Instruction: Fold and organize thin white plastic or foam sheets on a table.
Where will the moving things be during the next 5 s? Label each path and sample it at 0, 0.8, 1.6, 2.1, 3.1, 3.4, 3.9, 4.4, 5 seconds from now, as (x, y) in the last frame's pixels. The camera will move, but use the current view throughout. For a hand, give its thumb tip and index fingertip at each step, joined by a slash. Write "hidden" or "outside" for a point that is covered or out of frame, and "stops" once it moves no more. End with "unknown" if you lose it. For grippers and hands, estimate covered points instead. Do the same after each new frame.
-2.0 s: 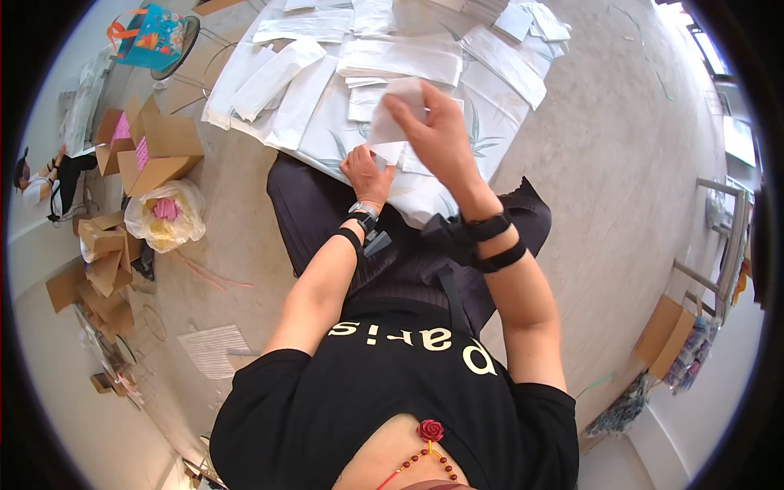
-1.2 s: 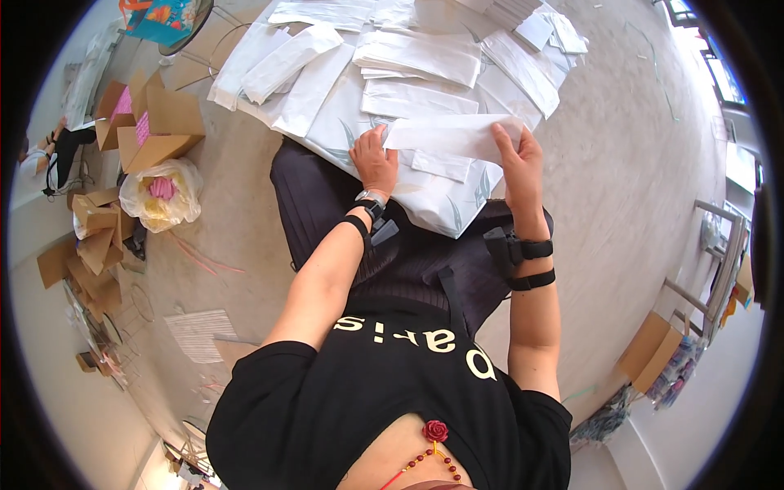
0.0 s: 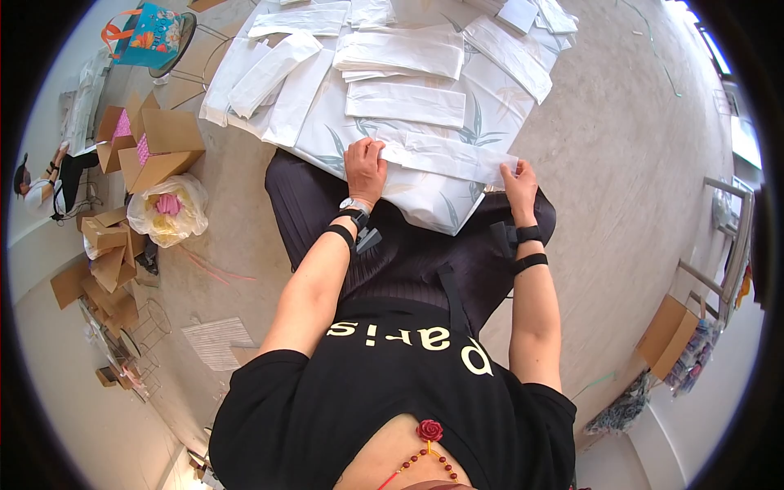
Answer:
thin white sheet strip: (448, 157) (463, 159) (464, 159) (469, 160) (479, 162) stops
folded thin white sheet: (392, 153) (391, 146) (387, 136) (407, 136) (434, 153) (441, 153) (441, 153) hidden hidden
right hand: (505, 165)/(510, 161) (412, 156)/(414, 141) (406, 163)/(409, 134) (413, 165)/(419, 135) (460, 163)/(466, 149) (460, 164)/(467, 147) (436, 164)/(438, 155) (433, 166)/(436, 155) (430, 165)/(436, 155)

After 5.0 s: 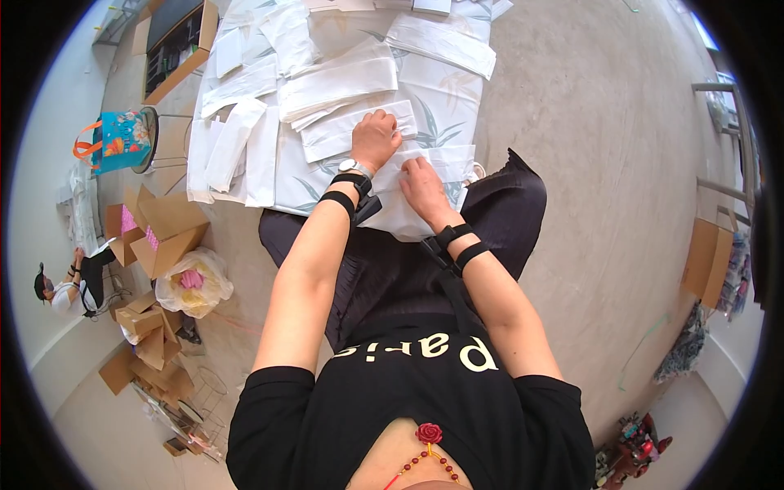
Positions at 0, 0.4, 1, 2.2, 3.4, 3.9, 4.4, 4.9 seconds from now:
thin white sheet strip: (363, 130) (359, 130) (357, 129) (336, 162) (323, 251) (333, 219) (327, 184) (328, 186)
left hand: (395, 131)/(391, 130) (392, 129)/(389, 129) (392, 130)/(387, 127) (336, 165)/(334, 158) (314, 230)/(307, 226) (311, 219)/(307, 212) (307, 198)/(302, 189) (320, 195)/(305, 190)
right hand: (402, 180)/(404, 169) (401, 181)/(404, 169) (401, 181)/(404, 168) (346, 172)/(343, 157) (322, 227)/(319, 215) (351, 193)/(346, 189) (350, 174)/(342, 174) (338, 193)/(343, 182)

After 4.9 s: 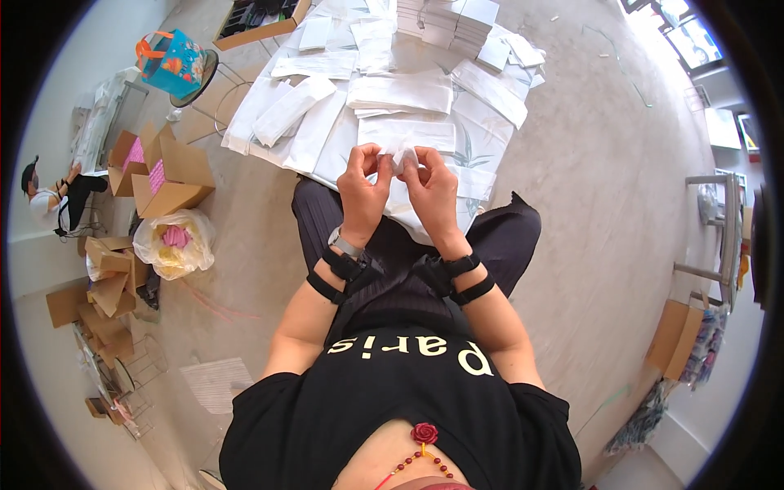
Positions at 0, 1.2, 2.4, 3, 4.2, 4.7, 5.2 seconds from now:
thin white sheet strip: (398, 152) (373, 147) (374, 162) (389, 165) (393, 168) (385, 162) (385, 162)
left hand: (390, 156)/(378, 148) (370, 156)/(365, 151) (305, 154)/(304, 154) (357, 179)/(336, 173) (356, 183)/(340, 176) (429, 185)/(435, 173) (447, 194)/(453, 173)
right hand: (405, 160)/(409, 155) (383, 160)/(387, 152) (439, 190)/(438, 192) (445, 191)/(446, 199) (450, 191)/(451, 197) (487, 196)/(494, 200) (493, 191)/(496, 189)

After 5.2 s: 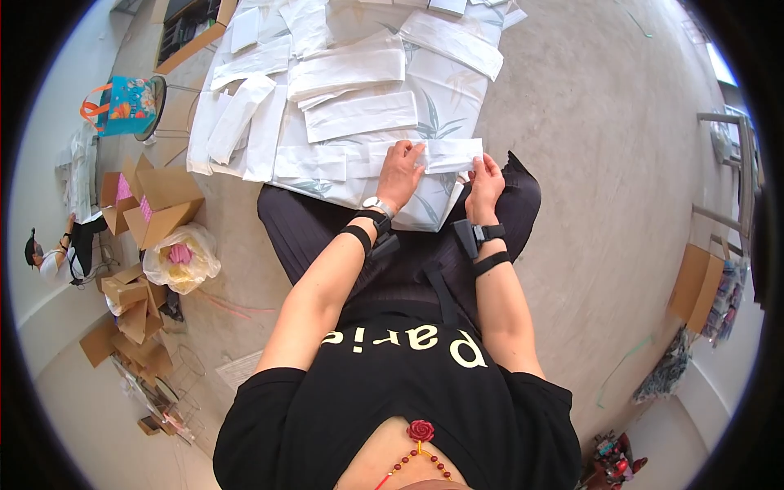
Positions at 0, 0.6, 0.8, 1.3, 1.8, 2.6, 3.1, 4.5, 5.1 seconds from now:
thin white sheet strip: (450, 154) (427, 161) (409, 157) (403, 157) (402, 158) (399, 158) (398, 156) (376, 156) (376, 156)
thin white sheet strip: (333, 162) (333, 162) (333, 162) (333, 162) (333, 162) (333, 162) (333, 162) (312, 163) (309, 163)
left hand: (422, 170)/(424, 147) (421, 165)/(425, 142) (404, 141)/(404, 142) (385, 148)/(376, 161) (384, 149)/(370, 162) (380, 150)/(370, 159) (382, 149)/(371, 159) (319, 162)/(300, 155) (295, 161)/(285, 163)
right hand: (476, 157)/(481, 153) (424, 157)/(429, 147) (415, 158)/(418, 147) (430, 166)/(434, 157) (434, 155)/(434, 148) (425, 158)/(423, 145) (424, 166)/(422, 144) (403, 162)/(398, 143) (376, 169)/(372, 150)

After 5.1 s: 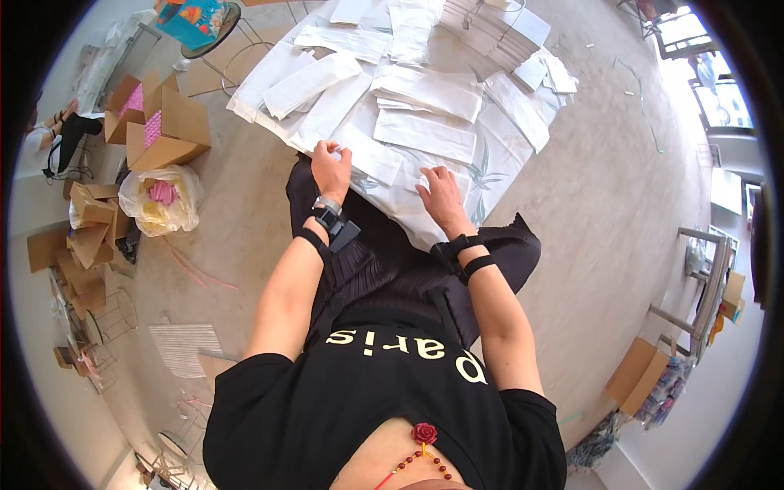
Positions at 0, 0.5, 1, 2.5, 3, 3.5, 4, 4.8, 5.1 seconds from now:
thin white sheet strip: (414, 175) hidden hidden hidden (408, 179) (400, 170) (401, 170) (419, 179) (442, 181)
thin white sheet strip: (369, 156) (407, 162) (441, 164) (458, 193) (471, 194) (470, 195) (471, 195) (473, 196) (484, 198)
left hand: (347, 148)/(336, 146) (417, 179)/(392, 151) (395, 180)/(381, 157) (400, 183)/(406, 172) (399, 182)/(403, 173) (391, 172)/(388, 166) (402, 171)/(399, 166) (432, 180)/(421, 174) (439, 174)/(434, 178)
right hand: (419, 186)/(423, 169) (404, 157)/(411, 164) (472, 162)/(470, 158) (499, 213)/(507, 208) (432, 182)/(432, 175) (425, 185)/(427, 171) (418, 190)/(423, 166) (418, 196)/(429, 163) (433, 197)/(455, 171)

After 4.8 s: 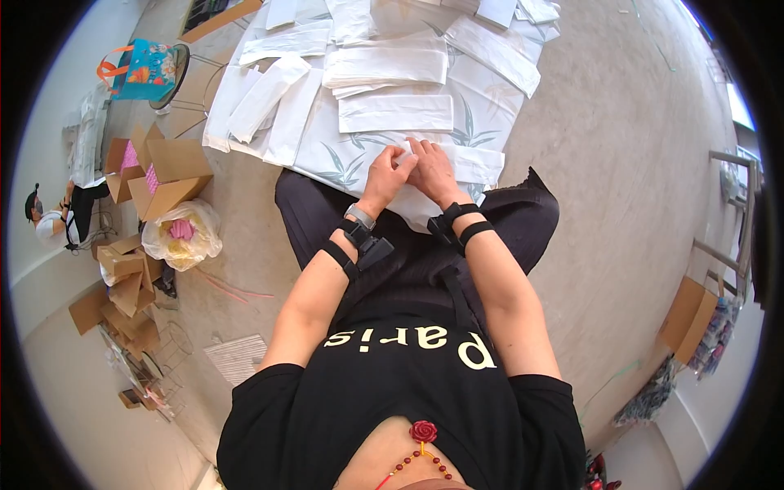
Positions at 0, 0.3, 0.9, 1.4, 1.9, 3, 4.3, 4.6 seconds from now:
thin white sheet strip: (403, 158) (426, 155) (424, 159) (420, 158) (420, 158) (420, 158) hidden hidden
thin white sheet strip: hidden hidden hidden (389, 112) (394, 114) (401, 90) (326, 147) (342, 149)
left hand: (413, 158)/(402, 153) (414, 152)/(415, 155) (378, 137)/(394, 146) (416, 127)/(417, 121) (431, 122)/(427, 121) (397, 98)/(397, 97) (318, 171)/(315, 160) (320, 157)/(321, 151)
right hand: (407, 176)/(408, 139) (417, 176)/(438, 141) (450, 158)/(452, 142) (424, 168)/(424, 160) (422, 171)/(422, 160) (425, 163)/(422, 156) (333, 170)/(335, 158) (364, 146)/(359, 142)

